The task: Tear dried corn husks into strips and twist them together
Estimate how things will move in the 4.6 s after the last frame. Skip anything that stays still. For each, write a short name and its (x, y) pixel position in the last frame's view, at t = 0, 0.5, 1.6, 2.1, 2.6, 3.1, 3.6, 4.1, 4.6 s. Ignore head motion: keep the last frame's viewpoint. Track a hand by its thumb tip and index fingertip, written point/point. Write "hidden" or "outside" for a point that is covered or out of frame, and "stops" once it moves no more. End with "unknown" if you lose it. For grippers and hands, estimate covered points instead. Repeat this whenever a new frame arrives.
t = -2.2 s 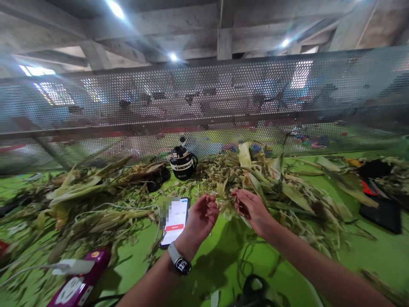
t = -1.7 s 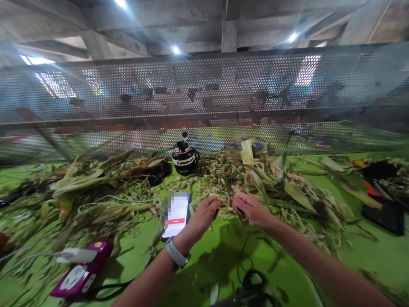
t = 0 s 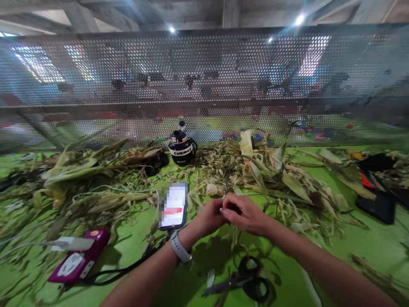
pale corn husk strips: (230, 223) (237, 223) (236, 215) (237, 214) (229, 197) (234, 196) (238, 202) (228, 200) (227, 201)
left hand: (234, 218)/(236, 220) (238, 220)/(241, 221) (232, 213)/(230, 209) (235, 215)/(229, 209) (225, 198)/(221, 192) (232, 199)/(225, 195) (231, 198)/(226, 194) (221, 194)/(222, 192) (219, 194)/(224, 193)
right hand: (221, 213)/(225, 216) (233, 202)/(233, 204) (232, 206)/(233, 210) (227, 195)/(228, 200) (228, 190)/(229, 190) (232, 186)/(231, 183) (231, 187)/(229, 188) (229, 192)/(229, 185) (226, 196)/(226, 195)

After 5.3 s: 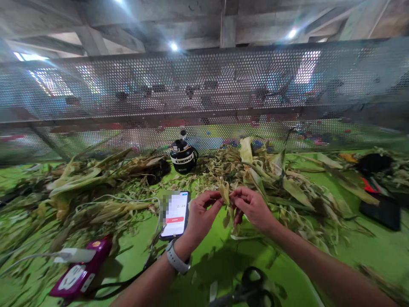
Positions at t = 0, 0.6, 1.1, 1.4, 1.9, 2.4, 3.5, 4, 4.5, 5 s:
pale corn husk strips: (228, 205) (227, 206) (229, 203) (230, 203) (228, 208) (227, 209) (229, 199) (231, 212) (236, 211) (236, 211)
left hand: (224, 200)/(225, 196) (222, 201)/(225, 201) (224, 201)/(225, 201) (225, 202)/(223, 202) (225, 203)/(225, 206) (223, 202)/(224, 200) (217, 197)/(217, 189) (220, 208)/(228, 214) (231, 211)/(232, 218) (234, 208)/(235, 212)
right hand: (230, 198)/(231, 199) (229, 203)/(228, 202) (232, 200)/(233, 200) (232, 199)/(234, 199) (233, 202)/(233, 194) (231, 201)/(232, 194) (245, 195)/(236, 187) (242, 198)/(241, 203) (240, 197)/(237, 202) (241, 195)/(239, 200)

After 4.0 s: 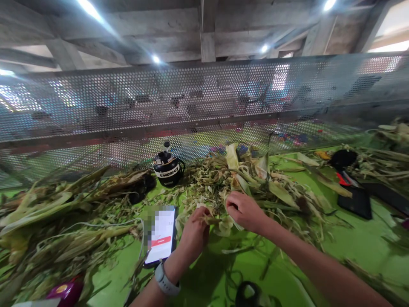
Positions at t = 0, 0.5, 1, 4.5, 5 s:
pale corn husk strips: (220, 223) (224, 222) (225, 222) (208, 227) (208, 229)
left hand: (209, 221)/(218, 226) (219, 223)/(221, 231) (222, 220)/(224, 223) (216, 215)/(214, 221) (212, 219)/(209, 222)

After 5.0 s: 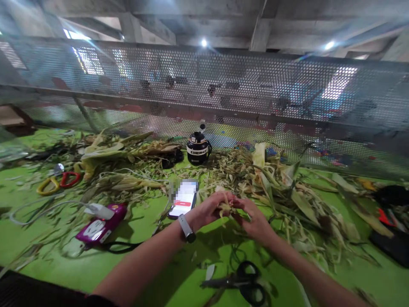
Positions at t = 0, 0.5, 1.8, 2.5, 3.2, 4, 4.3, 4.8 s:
pale corn husk strips: (226, 208) (240, 211) (246, 214) (242, 197) (241, 206) (238, 203) stops
left hand: (234, 200)/(229, 202) (243, 209)/(241, 219) (246, 215)/(241, 218) (240, 205)/(240, 196) (239, 207)/(239, 203) (236, 197)/(232, 192) (236, 199)/(235, 194) (240, 199)/(237, 196)
right hand: (233, 214)/(229, 203) (249, 207)/(241, 201) (246, 206)/(243, 205) (263, 198)/(253, 196) (245, 212)/(243, 214) (243, 214)/(240, 217) (247, 209)/(245, 209) (246, 209)/(248, 203)

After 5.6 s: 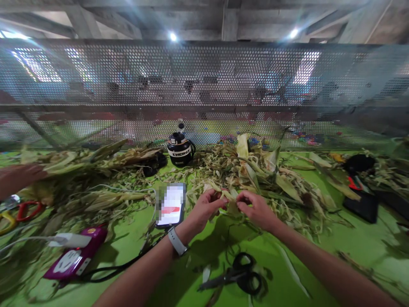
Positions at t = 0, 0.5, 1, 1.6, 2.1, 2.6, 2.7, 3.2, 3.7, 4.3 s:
pale corn husk strips: (230, 200) (229, 200) (227, 203) (232, 227) (232, 204) (233, 204) (233, 204) (234, 201) (227, 209) (226, 208)
left hand: (230, 200)/(228, 196) (229, 202)/(228, 198) (224, 204)/(226, 201) (233, 221)/(231, 222) (233, 210)/(231, 212) (236, 213)/(233, 217) (236, 213)/(233, 217) (231, 207)/(231, 210) (231, 198)/(231, 204) (231, 200)/(229, 202)
right hand: (238, 204)/(237, 206) (236, 205)/(236, 207) (241, 196)/(242, 199) (245, 187)/(235, 186) (238, 200)/(237, 197) (240, 212)/(236, 209) (240, 212)/(239, 209) (249, 189)/(248, 185) (225, 221)/(229, 218) (231, 222)/(231, 224)

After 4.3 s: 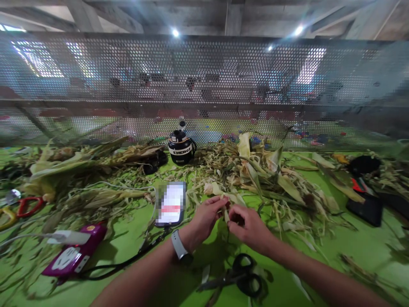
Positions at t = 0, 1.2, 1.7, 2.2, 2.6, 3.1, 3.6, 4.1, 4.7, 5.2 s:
pale corn husk strips: (227, 208) (230, 208) (230, 201) (230, 203) (229, 199) (226, 199) (232, 198) (234, 201) (234, 213) (232, 206)
left hand: (232, 200)/(230, 203) (233, 216)/(232, 217) (229, 206)/(226, 204) (233, 204)/(230, 209) (229, 197)/(225, 204) (226, 198)/(222, 203) (232, 210)/(230, 212) (232, 207)/(235, 211) (238, 208)/(235, 208) (236, 208)/(233, 206)
right hand: (231, 223)/(231, 225) (235, 200)/(235, 203) (238, 196)/(238, 199) (239, 196)/(238, 197) (231, 211)/(234, 207) (232, 212)/(230, 215) (236, 201)/(235, 201) (240, 199)/(237, 199) (238, 196)/(237, 199) (235, 195)/(237, 199)

